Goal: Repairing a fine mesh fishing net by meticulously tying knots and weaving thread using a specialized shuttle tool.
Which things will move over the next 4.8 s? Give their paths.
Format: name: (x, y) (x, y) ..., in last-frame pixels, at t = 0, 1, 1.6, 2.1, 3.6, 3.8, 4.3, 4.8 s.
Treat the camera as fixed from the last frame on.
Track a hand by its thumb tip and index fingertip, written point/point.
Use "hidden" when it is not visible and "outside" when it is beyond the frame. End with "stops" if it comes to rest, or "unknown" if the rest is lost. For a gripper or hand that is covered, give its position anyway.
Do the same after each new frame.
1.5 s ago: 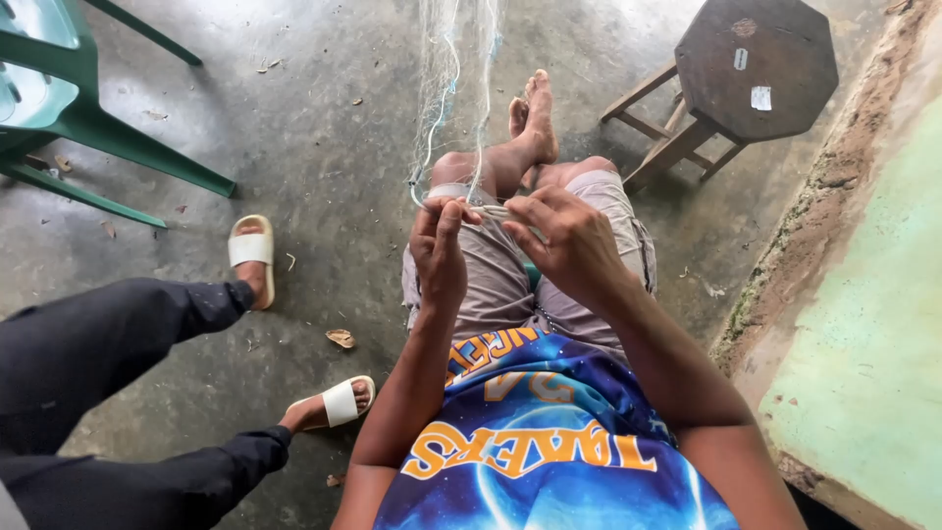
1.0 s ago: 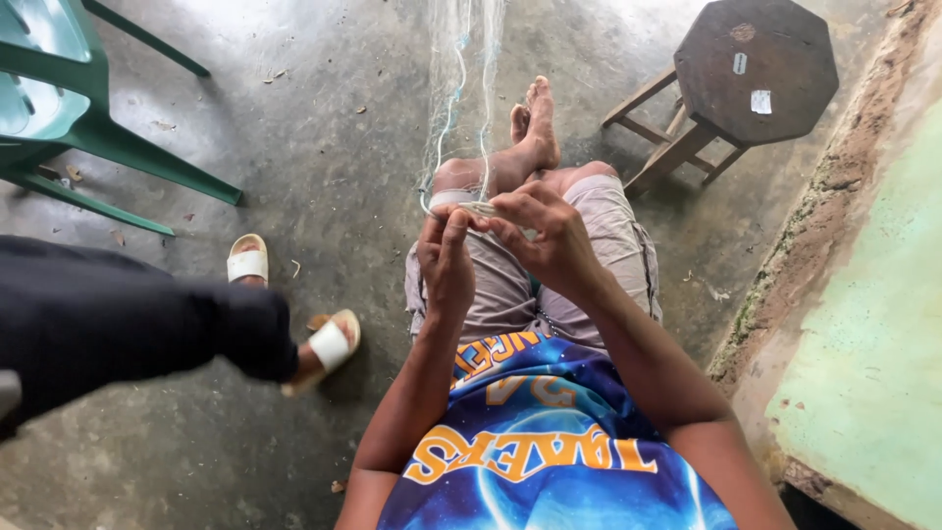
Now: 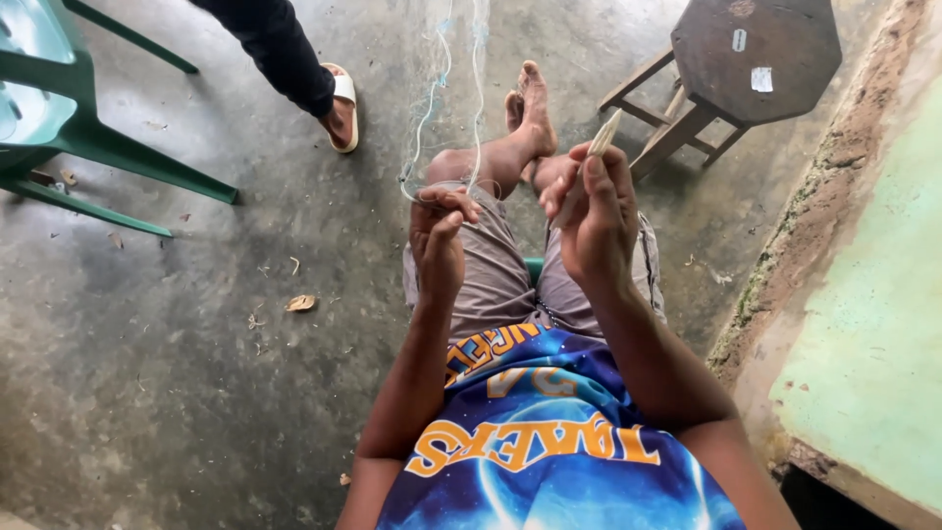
white netting shuttle: (592, 159) (513, 298) (469, 373) (493, 352) (534, 231) (532, 221) (548, 223) (533, 299)
fine mesh fishing net with edge cord: (449, 100) (434, 107) (438, 139) (446, 122) (474, 131) (472, 129) (461, 132) (429, 137)
left hand: (454, 212)/(452, 205) (442, 219)/(421, 220) (445, 269)/(431, 270) (406, 254)/(444, 247) (469, 270)/(455, 267) (477, 266)/(448, 263) (481, 258)/(444, 262) (455, 268)/(419, 268)
right hand: (594, 162)/(578, 155) (497, 316)/(488, 313) (477, 377)/(485, 373) (495, 366)/(498, 366) (484, 253)/(483, 237) (485, 242)/(485, 238) (512, 240)/(504, 227) (528, 323)/(494, 270)

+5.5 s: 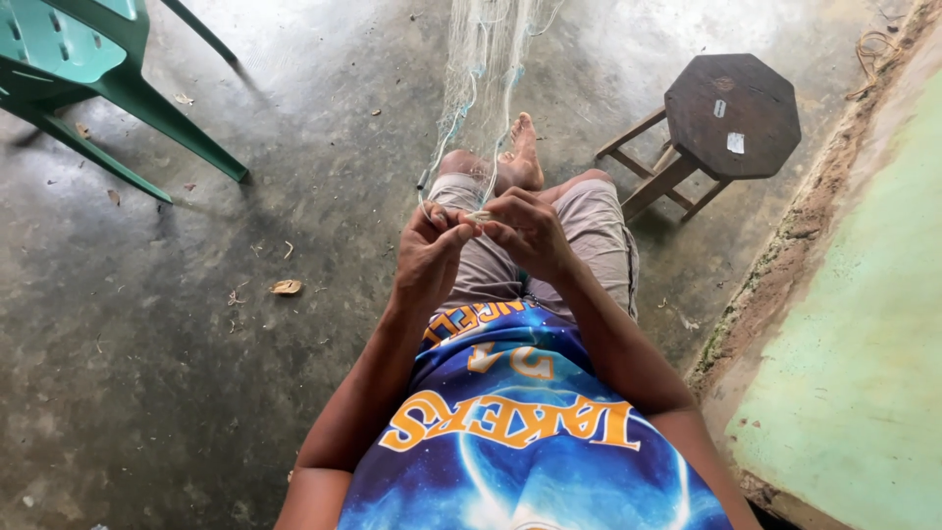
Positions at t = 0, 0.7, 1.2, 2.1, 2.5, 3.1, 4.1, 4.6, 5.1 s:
white netting shuttle: (480, 216) (551, 217) (518, 205) (525, 221) (528, 216) (501, 221) (511, 202) (489, 162) (424, 156)
fine mesh fishing net with edge cord: (477, 107) (468, 109) (477, 118) (477, 123) (473, 117) (465, 117) (444, 122) (440, 114) (449, 98)
left hand: (469, 229)/(440, 222) (459, 220)/(431, 221) (470, 230)/(439, 229) (466, 225)/(437, 230) (470, 215)/(441, 224) (444, 209)/(416, 223) (433, 205)/(414, 217) (436, 205)/(412, 215) (436, 218)/(408, 229)
right hand: (482, 225)/(480, 213) (560, 207)/(550, 205) (478, 210)/(475, 210) (491, 226)/(489, 232) (498, 221)/(496, 228) (477, 235)/(476, 231) (479, 208)/(479, 203) (459, 167)/(459, 165) (430, 162)/(427, 165)

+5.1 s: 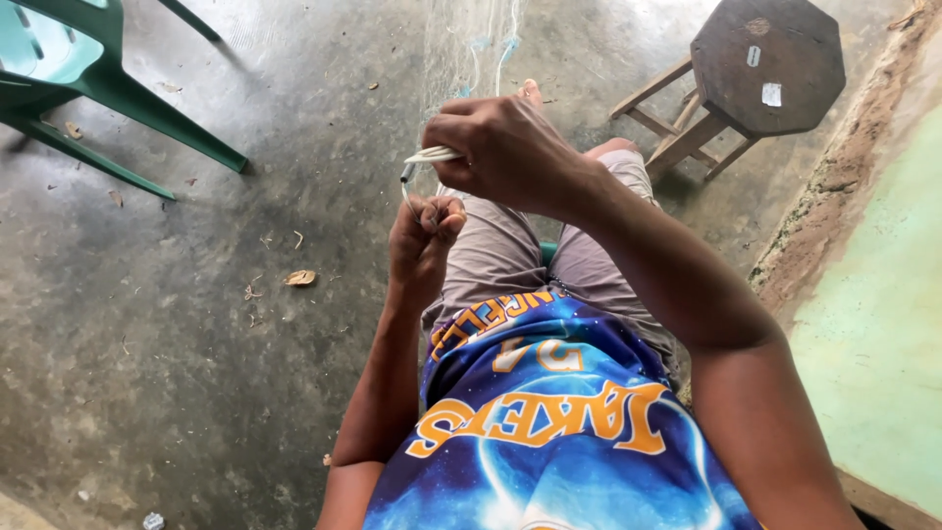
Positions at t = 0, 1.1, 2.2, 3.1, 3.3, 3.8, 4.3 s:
white netting shuttle: (442, 153) (499, 186) (557, 217) (489, 325) (500, 311) (542, 278) (543, 256)
fine mesh fishing net with edge cord: (464, 81) (471, 88) (489, 92) (476, 130) (474, 130) (456, 110) (450, 96)
left hand: (457, 218)/(428, 231) (478, 196)/(451, 202) (488, 188)/(467, 193) (473, 256)/(449, 254) (461, 245)/(438, 244) (458, 229)/(432, 230) (432, 210)/(410, 219)
right hand: (448, 159)/(445, 163) (507, 197)/(508, 179) (545, 225)/(530, 234) (491, 328)/(477, 318) (494, 313)/(493, 319) (516, 282)/(503, 285) (521, 262)/(510, 264)

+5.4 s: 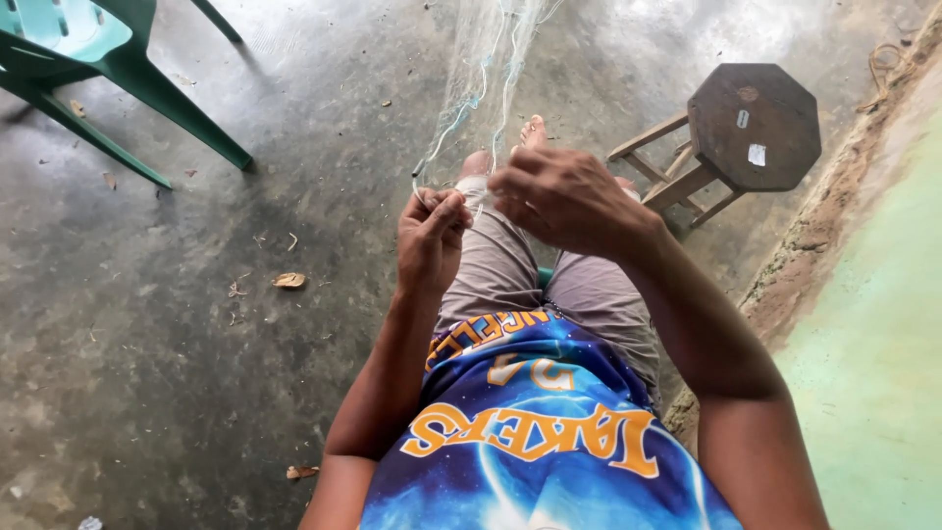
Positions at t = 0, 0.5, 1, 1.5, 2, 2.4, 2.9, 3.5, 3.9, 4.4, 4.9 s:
white netting shuttle: hidden (502, 197) (498, 197) (519, 222) (505, 204) (501, 215) (626, 225) (594, 323) (664, 295) (550, 356) (552, 219)
fine mesh fishing net with edge cord: (480, 103) (500, 96) (510, 96) (497, 110) (514, 104) (521, 100) (506, 109) (503, 107) (504, 107) stops
left hand: (456, 199)/(435, 207) (476, 202)/(456, 209) (489, 207)/(465, 213) (478, 201)/(456, 208) (482, 203)/(463, 214) (496, 222)/(473, 219) (489, 201)/(470, 208) (495, 193)/(469, 199) (494, 194)/(464, 200) (496, 195)/(465, 202) (442, 204)/(444, 209)
right hand: (497, 203)/(505, 196) (514, 209)/(511, 193) (495, 210)/(505, 184) (528, 235)/(521, 213) (515, 215)/(507, 193) (476, 226)/(504, 186) (629, 228)/(595, 224) (588, 332)/(560, 323) (676, 299)/(640, 297) (535, 364)/(525, 369) (554, 204)/(543, 215)

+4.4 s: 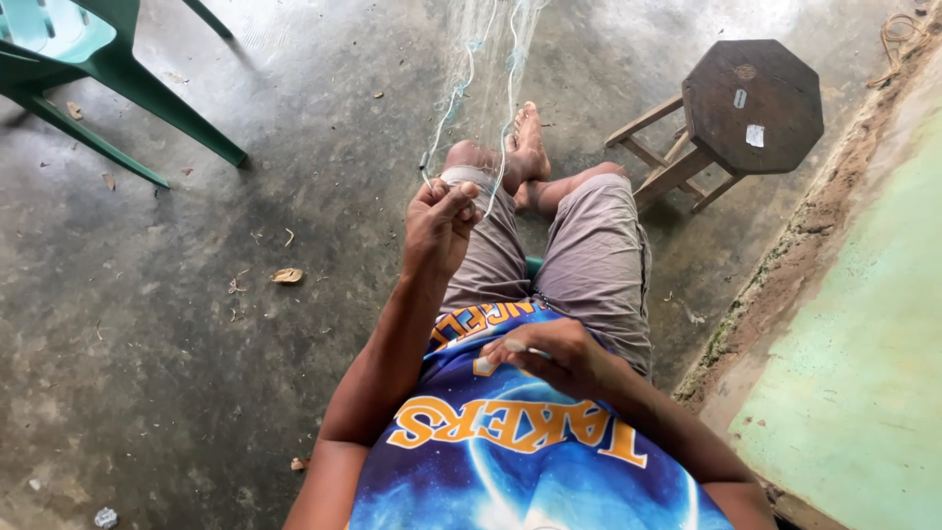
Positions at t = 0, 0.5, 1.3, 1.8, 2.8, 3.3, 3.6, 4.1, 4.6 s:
white netting shuttle: (521, 349) (533, 209) (542, 216) (544, 215) (537, 223) (544, 222) (540, 223) (533, 224) (525, 224)
fine mesh fishing net with edge cord: (483, 97) (481, 100) (489, 109) (489, 111) (485, 107) (502, 106) (499, 112) (489, 118) (465, 120)
left hand: (474, 185)/(443, 194) (416, 196)/(418, 201) (461, 213)/(447, 199) (468, 215)/(453, 196) (458, 212)/(443, 190) (460, 206)/(448, 194) (458, 214)/(449, 199) (453, 217)/(455, 203) (444, 216)/(448, 202)
right hand: (505, 358)/(497, 363) (534, 193)/(523, 205) (550, 201)/(536, 206) (554, 200)/(539, 203) (546, 208)/(530, 213) (554, 206)/(534, 214) (549, 208)/(530, 213) (545, 208)/(526, 215) (535, 211)/(518, 216)

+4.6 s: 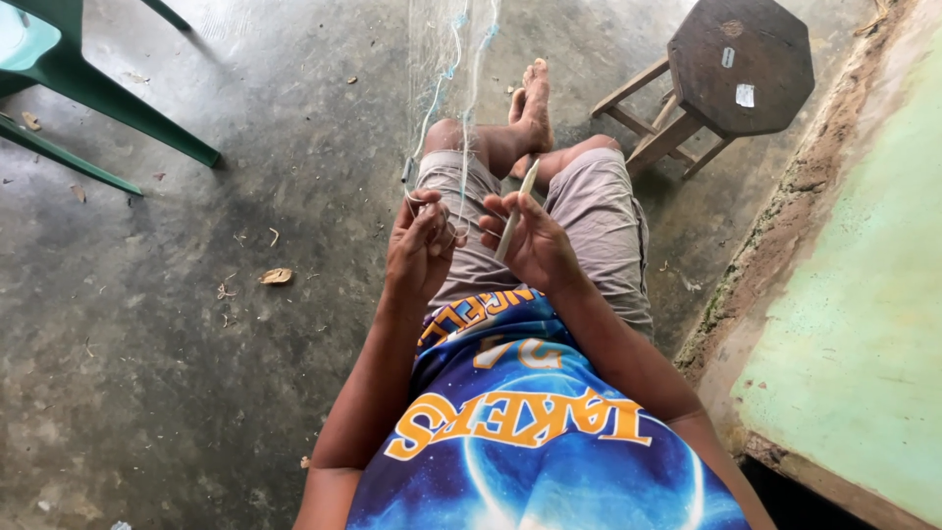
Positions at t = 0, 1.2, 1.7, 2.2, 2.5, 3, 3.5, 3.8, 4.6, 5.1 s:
white netting shuttle: (517, 211) (511, 211) (504, 211) (470, 205) (485, 177) (481, 174) (497, 175) (503, 163) (482, 201) (440, 212)
fine mesh fishing net with edge cord: (445, 106) (429, 105) (430, 110) (434, 106) (439, 100) (429, 99) (426, 103) (412, 103) (410, 105) (424, 104)
left hand: (431, 209)/(434, 194) (393, 213)/(393, 199) (402, 216)/(403, 203) (408, 218)/(410, 206) (398, 213)/(402, 201) (442, 209)/(411, 190) (431, 202)/(404, 193) (419, 199)/(394, 191) (416, 207)/(394, 201) (426, 211)/(401, 211)
right hand: (525, 197)/(508, 203) (466, 218)/(465, 213) (461, 219)/(452, 208) (438, 230)/(436, 228) (447, 215)/(450, 208) (447, 200)/(450, 195) (457, 198)/(458, 196) (491, 178)/(489, 172) (496, 202)/(454, 190) (451, 205)/(460, 199)

